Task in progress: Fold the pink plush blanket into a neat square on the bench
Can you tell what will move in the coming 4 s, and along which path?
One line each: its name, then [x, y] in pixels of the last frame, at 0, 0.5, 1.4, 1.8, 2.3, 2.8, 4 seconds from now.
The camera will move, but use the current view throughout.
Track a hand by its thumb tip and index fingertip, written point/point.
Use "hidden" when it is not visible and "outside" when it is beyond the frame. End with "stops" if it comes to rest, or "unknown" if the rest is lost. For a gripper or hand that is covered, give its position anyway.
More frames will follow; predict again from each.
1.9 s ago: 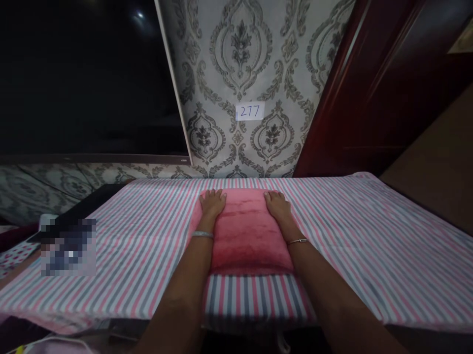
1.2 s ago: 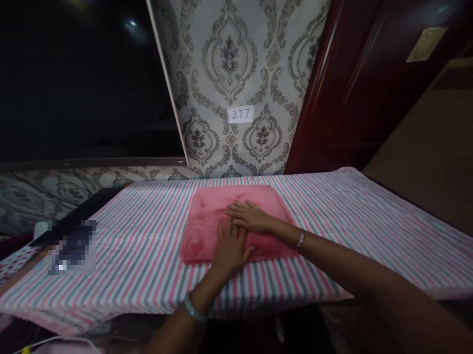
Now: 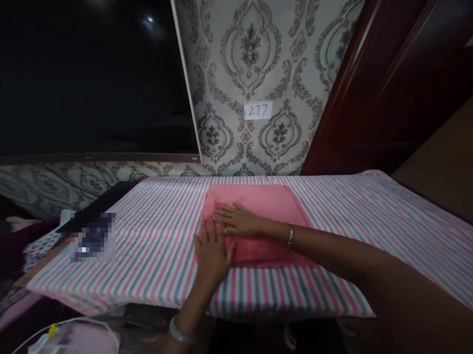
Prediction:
left hand: [229, 240]/[222, 225] [229, 243]/[223, 224] [229, 248]/[227, 230] [229, 247]/[226, 229] [226, 243]/[225, 226] [274, 227]/[277, 215] [286, 193]/[287, 191]
right hand: [221, 229]/[212, 215] [238, 197]/[235, 190] [208, 202]/[205, 196] [208, 197]/[206, 192] [258, 235]/[248, 218] [266, 252]/[257, 229] [267, 251]/[257, 229]

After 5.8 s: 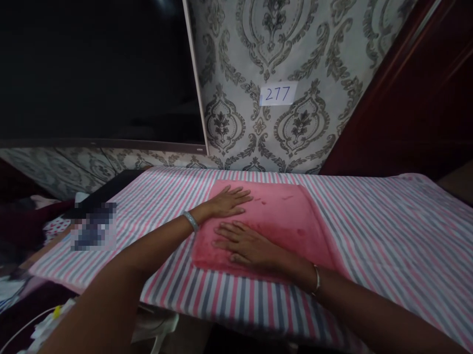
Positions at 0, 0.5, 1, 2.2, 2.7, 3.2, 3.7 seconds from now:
pink plush blanket: [268, 224] [268, 224] [268, 224] [268, 224] [266, 226] [304, 243] [303, 256]
left hand: [245, 211]/[253, 199] [237, 191]/[240, 183] [285, 247]/[299, 233] [271, 247]/[277, 222] [214, 233]/[206, 217] [244, 264]/[228, 226] [225, 247]/[224, 231]
right hand: [226, 260]/[212, 244] [225, 256]/[213, 240] [280, 218]/[265, 206] unknown

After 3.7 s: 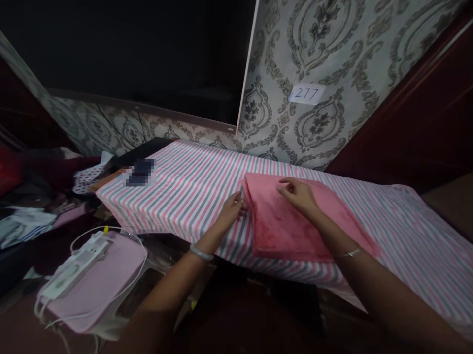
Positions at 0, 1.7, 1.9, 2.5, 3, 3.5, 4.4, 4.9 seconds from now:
left hand: [244, 199]/[242, 192] [253, 177]/[254, 184] [255, 177]/[255, 186] [258, 181]/[258, 184] [257, 182]/[256, 188] [255, 193]/[254, 193] [247, 194]/[244, 190] [249, 193]/[245, 194]
right hand: [278, 187]/[278, 182] [266, 181]/[271, 185] [266, 182]/[270, 184] [267, 182]/[268, 183] [264, 185]/[264, 185] [260, 189]/[259, 186] [249, 192]/[249, 181] [259, 186]/[258, 178]

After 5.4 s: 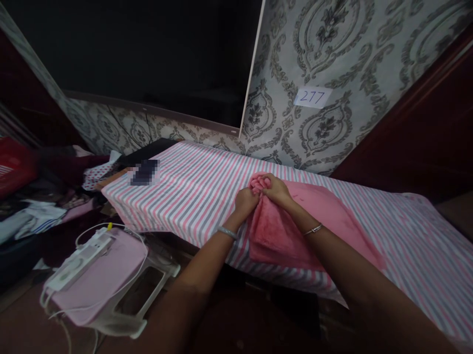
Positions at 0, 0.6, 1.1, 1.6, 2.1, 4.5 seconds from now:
pink plush blanket: [311, 221] [311, 222] [309, 221] [309, 219] [305, 218] [267, 205]
left hand: [257, 193]/[256, 198] [261, 193]/[253, 199] [260, 192]/[256, 198] [254, 190]/[255, 191] [247, 181]/[249, 173] unknown
right hand: [259, 188]/[260, 180] [258, 187]/[259, 180] [257, 189]/[258, 181] [261, 188]/[258, 180] [256, 199]/[254, 186] [317, 203]/[321, 198]

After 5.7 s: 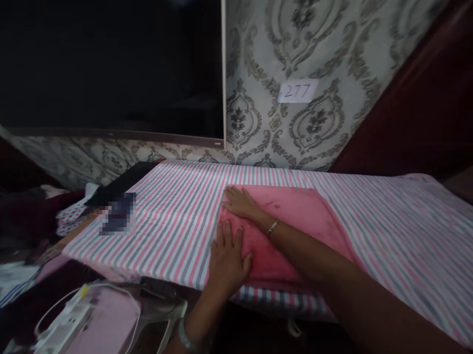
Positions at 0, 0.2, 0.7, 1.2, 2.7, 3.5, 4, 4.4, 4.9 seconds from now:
pink plush blanket: [282, 231] [282, 231] [282, 231] [282, 231] [282, 229] [282, 228] [279, 230] [278, 227] [278, 220]
left hand: [248, 252]/[240, 227] [245, 247]/[238, 224] [275, 226]/[275, 207] [318, 205]/[317, 191] [229, 223]/[225, 217] [241, 239]/[230, 216] [236, 240]/[221, 214] [228, 202]/[223, 200] [232, 201]/[218, 192]
right hand: [221, 204]/[223, 191] [220, 199]/[222, 185] [306, 248]/[297, 226] [302, 260]/[296, 233] [342, 231]/[333, 230] [332, 238]/[335, 219] [338, 245]/[334, 225] [326, 214]/[320, 209] [333, 212]/[330, 203]

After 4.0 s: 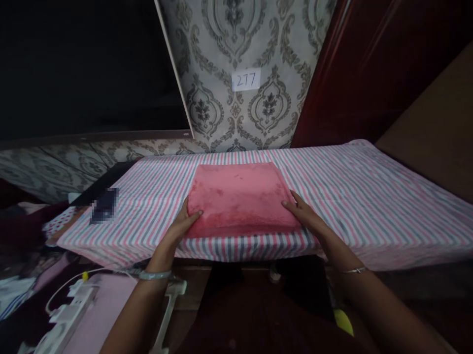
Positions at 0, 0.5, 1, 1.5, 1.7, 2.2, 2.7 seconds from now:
pink plush blanket: [239, 197] [242, 196] [242, 191] [241, 194] [245, 189] [274, 181] [263, 195]
left hand: [203, 208]/[193, 193] [196, 181]/[196, 182] [201, 180]/[192, 177] [204, 188]/[199, 181] [206, 176]/[192, 165] [241, 146]/[239, 132] [227, 164]/[222, 163]
right hand: [281, 199]/[284, 187] [276, 179]/[277, 178] [279, 176]/[282, 171] [278, 183]/[281, 173] [288, 176]/[297, 161] [345, 191]/[366, 177] [333, 209]/[338, 196]

